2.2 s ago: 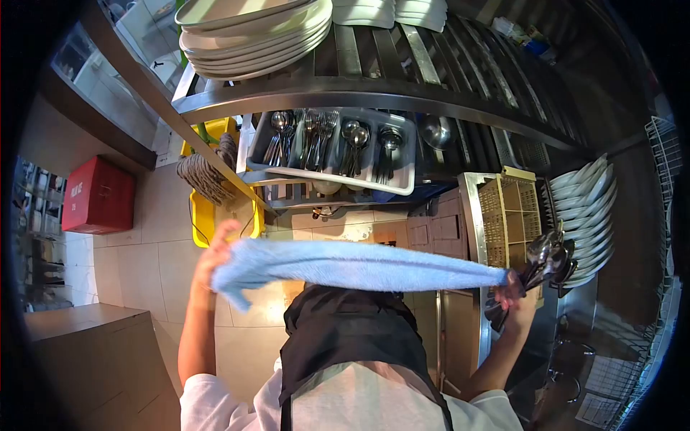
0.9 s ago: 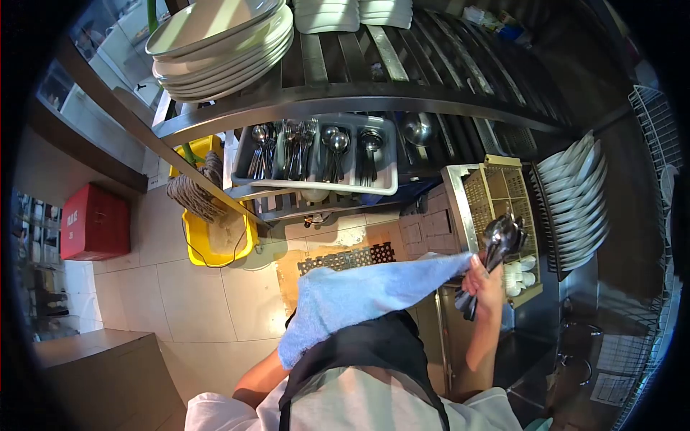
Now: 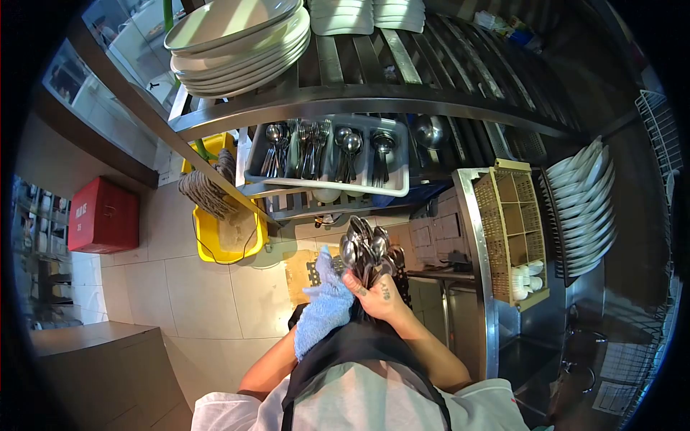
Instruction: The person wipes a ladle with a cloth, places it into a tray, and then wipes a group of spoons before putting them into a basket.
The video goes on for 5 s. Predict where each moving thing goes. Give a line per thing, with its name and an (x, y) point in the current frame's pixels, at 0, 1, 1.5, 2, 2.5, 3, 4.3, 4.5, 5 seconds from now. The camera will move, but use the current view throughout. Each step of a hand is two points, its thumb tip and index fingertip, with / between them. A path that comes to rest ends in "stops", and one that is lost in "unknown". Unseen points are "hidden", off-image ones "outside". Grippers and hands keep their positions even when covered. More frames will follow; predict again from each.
light blue cloth: (323, 307) (275, 290) (289, 300) (319, 276) (319, 291) (344, 265) (359, 200) (352, 197) (340, 198)
bunch of metal spoons: (367, 256) (193, 197) (86, 227) (121, 256) (196, 249) (314, 220) (340, 177) (326, 174) (320, 178)
left hand: (327, 256)/(339, 246) (215, 236)/(218, 239) (123, 263)/(116, 257) (177, 302)/(164, 295) (229, 281)/(233, 281) (318, 267)/(321, 258) (355, 213)/(351, 230) (340, 216)/(335, 230) (333, 217)/(331, 231)
right hand: (347, 273)/(351, 268) (365, 286)/(366, 277) (413, 259)/(392, 270) (442, 223)/(419, 208) (407, 240)/(385, 240) (364, 243)/(361, 237) (392, 153)/(390, 159) (379, 159)/(377, 160) (360, 147)/(349, 147)

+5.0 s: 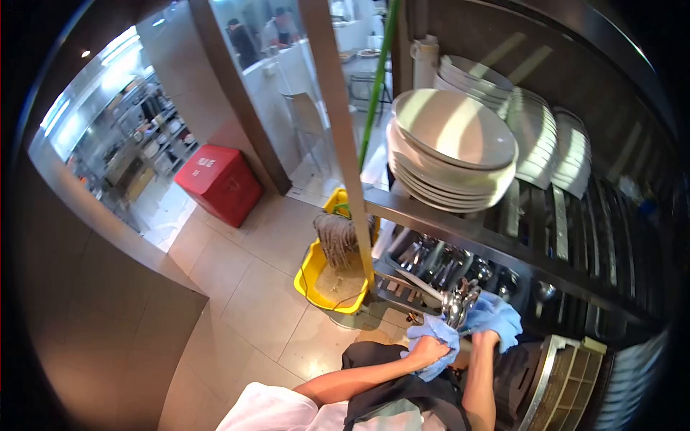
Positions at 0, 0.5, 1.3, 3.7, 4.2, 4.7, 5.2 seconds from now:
light blue cloth: (464, 329) (455, 346) (465, 344) stops
left hand: (451, 341)/(442, 350) (446, 345)/(444, 351) (457, 342)/(458, 345) (445, 342)/(438, 349) (450, 342)/(444, 348) (459, 336)/(454, 343) (454, 341)/(450, 342)
right hand: (499, 294)/(491, 289) (481, 329)/(469, 331) (492, 311)/(491, 312) (506, 311)/(508, 312) (509, 311)/(501, 316) (490, 314)/(484, 319) (492, 311)/(494, 310)

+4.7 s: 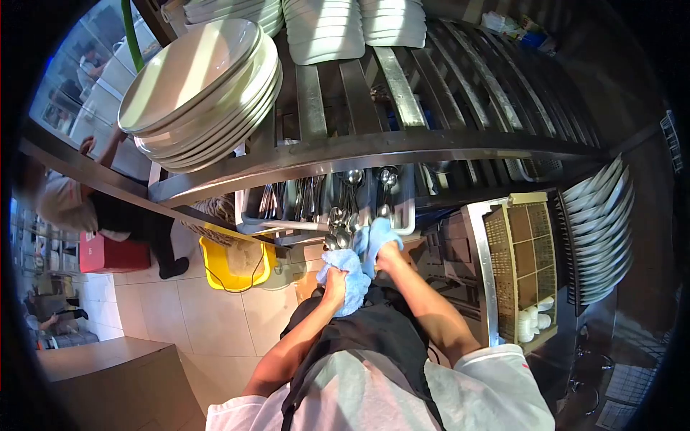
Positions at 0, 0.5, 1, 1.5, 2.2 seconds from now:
light blue cloth: (359, 265) (358, 262) (361, 254) (342, 262) (295, 295)
bunch of metal spoons: (341, 232) (346, 231) (335, 235) (301, 248) (261, 264)
long-handled metal spoon: hidden hidden (366, 253) (354, 250) (305, 265)
left hand: (352, 260)/(349, 271) (350, 269)/(345, 271) (347, 273)/(341, 286) (312, 285)/(306, 294) (277, 308)/(278, 314)
right hand: (372, 221)/(368, 230) (372, 217)/(375, 215) (388, 214)/(394, 220) (410, 211)/(393, 209) (267, 261)/(281, 255)

